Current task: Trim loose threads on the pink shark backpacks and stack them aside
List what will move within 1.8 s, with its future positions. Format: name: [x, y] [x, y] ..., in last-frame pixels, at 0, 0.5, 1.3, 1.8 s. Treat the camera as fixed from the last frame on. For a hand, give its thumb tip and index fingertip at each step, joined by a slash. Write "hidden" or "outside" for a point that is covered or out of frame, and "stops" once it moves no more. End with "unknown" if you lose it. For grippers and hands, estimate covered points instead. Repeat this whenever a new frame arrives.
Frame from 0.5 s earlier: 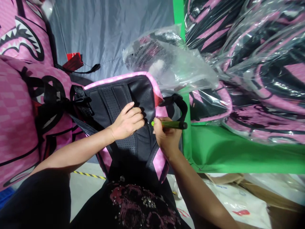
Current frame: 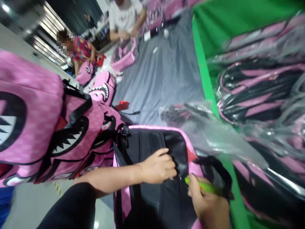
pink shark backpack with black back panel: [156, 183] [154, 183] [157, 213] [164, 210]
green thread trimmer: [215, 190] [232, 192] [161, 200] [163, 197]
left hand: [174, 177]/[169, 172] [184, 190]/[171, 178] [141, 168]/[148, 148] [146, 171]/[153, 147]

